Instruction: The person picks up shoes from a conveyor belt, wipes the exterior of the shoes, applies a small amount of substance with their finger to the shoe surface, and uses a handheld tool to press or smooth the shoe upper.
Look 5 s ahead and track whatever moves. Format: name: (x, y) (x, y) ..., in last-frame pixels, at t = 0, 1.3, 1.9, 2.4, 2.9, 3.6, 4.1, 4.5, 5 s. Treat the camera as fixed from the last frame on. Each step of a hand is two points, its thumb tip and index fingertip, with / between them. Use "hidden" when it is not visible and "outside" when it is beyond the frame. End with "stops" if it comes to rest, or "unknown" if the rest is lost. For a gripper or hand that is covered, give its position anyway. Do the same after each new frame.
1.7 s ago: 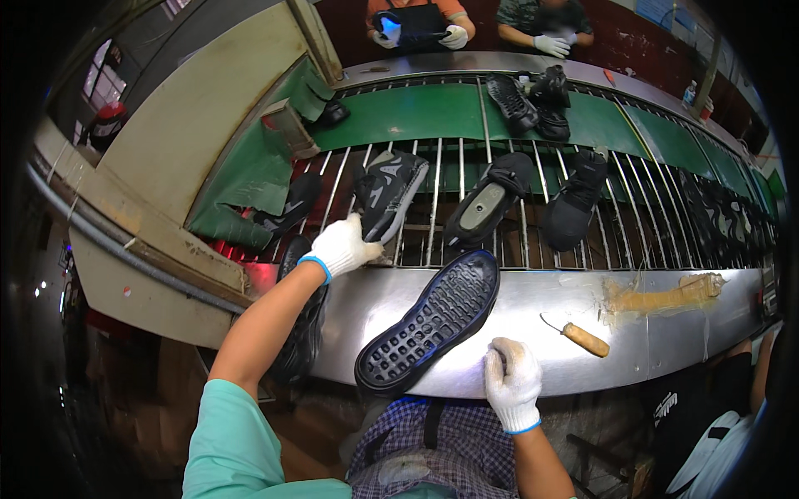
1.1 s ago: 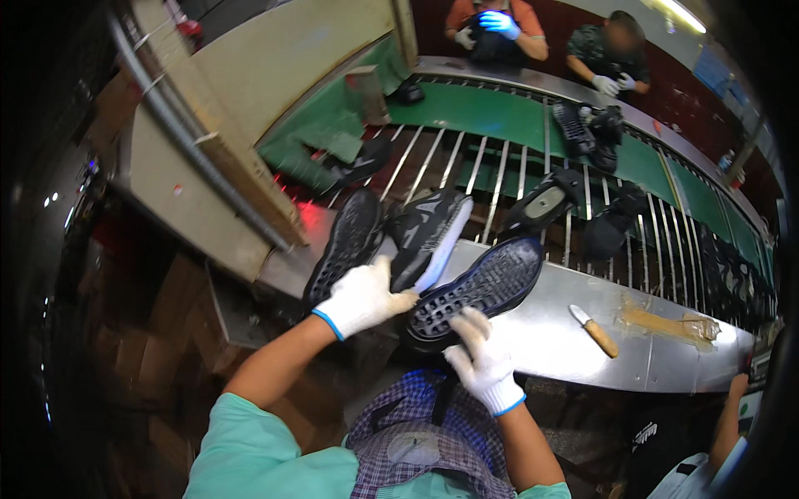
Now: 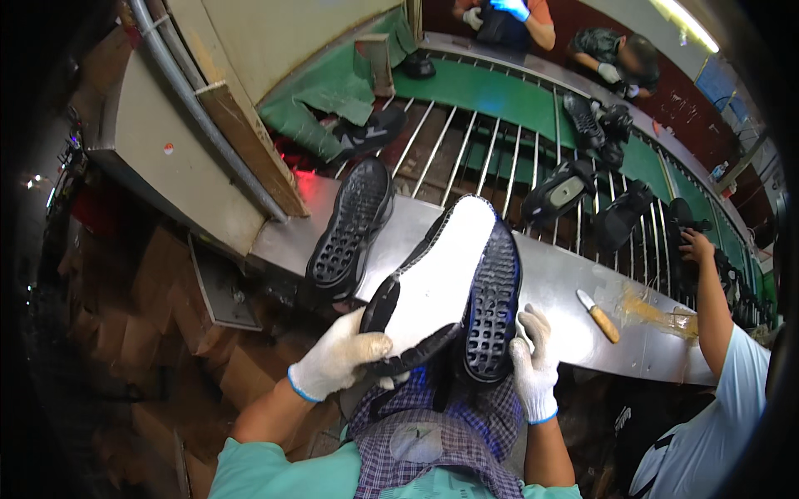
black sneaker upper with grey markings: (427, 287) (619, 428) (558, 432) (531, 434) (527, 433) (551, 440) (560, 431) stops
black rubber shoe sole: (491, 299) (489, 299) (535, 393) (522, 409) (524, 410) (535, 400) (540, 395) (535, 403) (540, 414)
left hand: (399, 347)/(408, 321) (540, 232)/(510, 207) (564, 367)/(584, 337) (554, 383)/(576, 360) (557, 382)/(578, 365) (569, 417)/(597, 380) (532, 403)/(560, 368) (533, 413)/(562, 381) (541, 425)/(567, 390)
right hand: (515, 344)/(524, 318) (633, 420)/(604, 385) (584, 410)/(542, 399) (570, 427)/(533, 399) (565, 426)/(533, 393) (574, 421)/(543, 396) (575, 423)/(566, 400) (572, 418)/(562, 401) (582, 429)/(568, 414)

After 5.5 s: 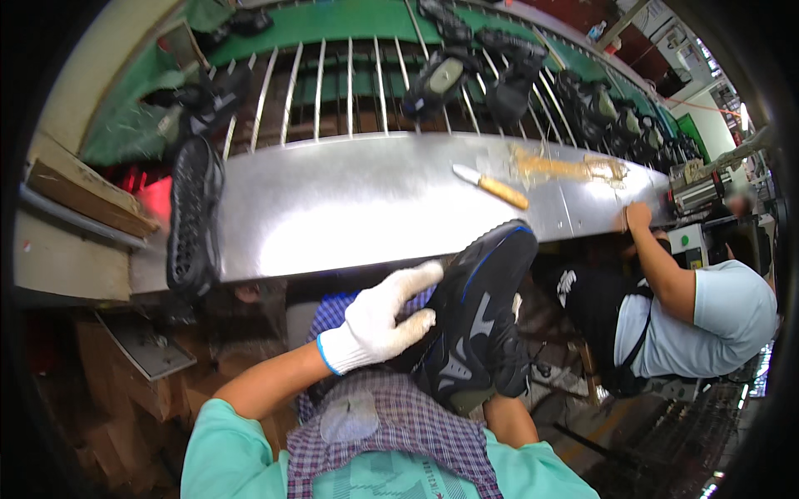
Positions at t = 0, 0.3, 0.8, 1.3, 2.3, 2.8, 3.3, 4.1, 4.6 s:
black sneaker upper with grey markings: (481, 322) (448, 317) (393, 314) (378, 330) (377, 334) (373, 331) (371, 330) (371, 350) (421, 368)
black rubber shoe sole: (443, 306) (391, 306) (444, 267) (429, 296) (440, 337) (425, 312) (416, 295) (431, 317) (458, 306)
left hand: (426, 316)/(438, 275) (502, 199)/(505, 203) (392, 269)/(379, 182) (374, 289)/(369, 231) (387, 213)/(388, 219) (388, 209)/(383, 210) (340, 199)/(358, 203) (330, 238)/(334, 198) (316, 290)/(367, 287)
right hand: (503, 303)/(476, 291) (475, 294)/(440, 284) (419, 329)/(432, 279) (444, 324)/(437, 282) (422, 282)/(418, 239) (417, 316)/(418, 257) (429, 343)/(412, 304) (415, 333)/(413, 266) (477, 440)/(525, 334)

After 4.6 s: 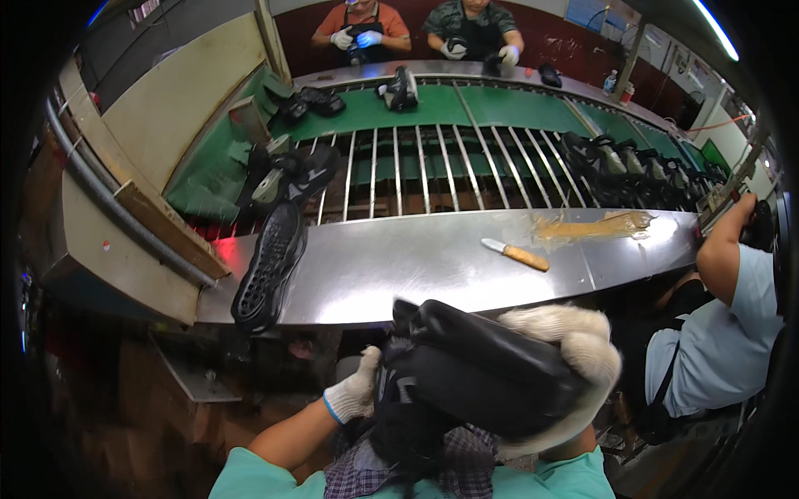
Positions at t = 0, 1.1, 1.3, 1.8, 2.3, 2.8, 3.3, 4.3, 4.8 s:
black sneaker upper with grey markings: (456, 393) (382, 379) (404, 373) (447, 353) (449, 346) (453, 357) (456, 364) (387, 219) (369, 218)
black rubber shoe sole: (487, 343) (445, 398) (451, 416) (463, 411) (470, 391) (473, 400) (470, 403) (425, 196) (412, 203)
left hand: (375, 335)/(417, 341) (365, 341)/(379, 337) (386, 312)/(403, 325) (437, 430)/(437, 387) (447, 419)/(446, 365) (452, 421)/(455, 374) (444, 426)/(425, 358) (380, 186)/(329, 142) (363, 195)/(314, 153)
right hand: (490, 426)/(519, 337) (476, 400)/(465, 399) (480, 433)/(477, 431) (463, 445)/(479, 379) (466, 421)/(487, 358) (475, 407)/(489, 371) (465, 415)/(478, 363) (450, 216)/(438, 206) (429, 226)/(421, 213)

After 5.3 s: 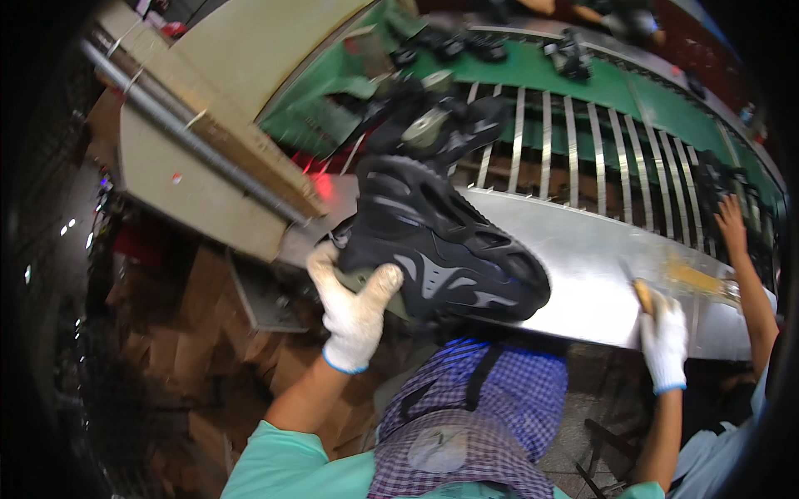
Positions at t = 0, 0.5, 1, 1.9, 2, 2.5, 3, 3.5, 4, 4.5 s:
black sneaker upper with grey markings: (431, 264) (508, 311) (543, 301) (520, 311) (509, 316) (509, 257) (602, 200) (625, 298) (578, 346) (539, 354)
black rubber shoe sole: (468, 225) (520, 268) (565, 261) (544, 279) (521, 278) (533, 210) (637, 154) (647, 251) (617, 330) (582, 362)
wooden-handled metal blade tool: (640, 291) (551, 347) (542, 319) (548, 315) (633, 299) (662, 291) stops
left hand: (396, 271)/(344, 240) (476, 342)/(440, 321) (519, 309)/(542, 237) (506, 304)/(530, 237) (477, 314)/(467, 248) (484, 272)/(445, 229) (612, 243)/(578, 154) (645, 360)/(679, 307) (583, 447)/(607, 436) (511, 447)/(525, 447)
right hand: (650, 318)/(655, 291) (561, 370)/(547, 357) (546, 320)/(529, 318) (571, 324)/(571, 302) (615, 309)/(617, 286) (563, 296)/(593, 233) (640, 196)/(654, 160) (700, 303)/(720, 253) (639, 403)/(665, 371) (553, 420)/(582, 384)

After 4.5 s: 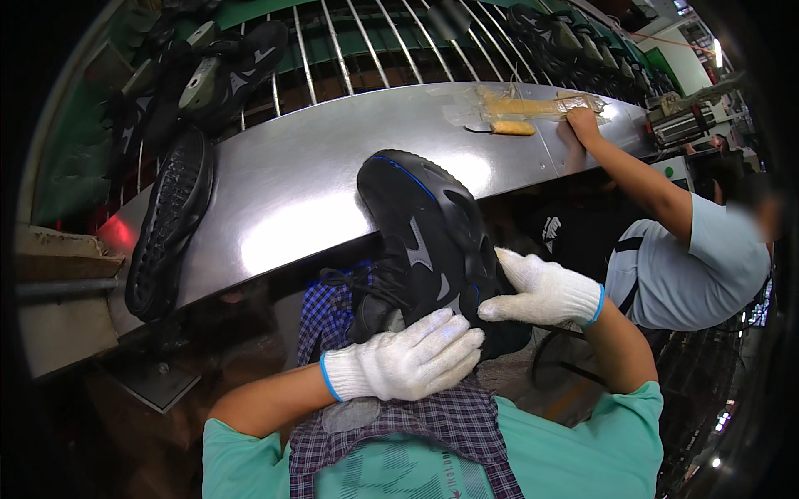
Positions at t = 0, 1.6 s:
black rubber shoe sole: (467, 237) (476, 260)
left hand: (458, 361)/(473, 352) (409, 350)/(437, 330)
right hand: (480, 311)/(480, 257) (499, 281)/(462, 259)

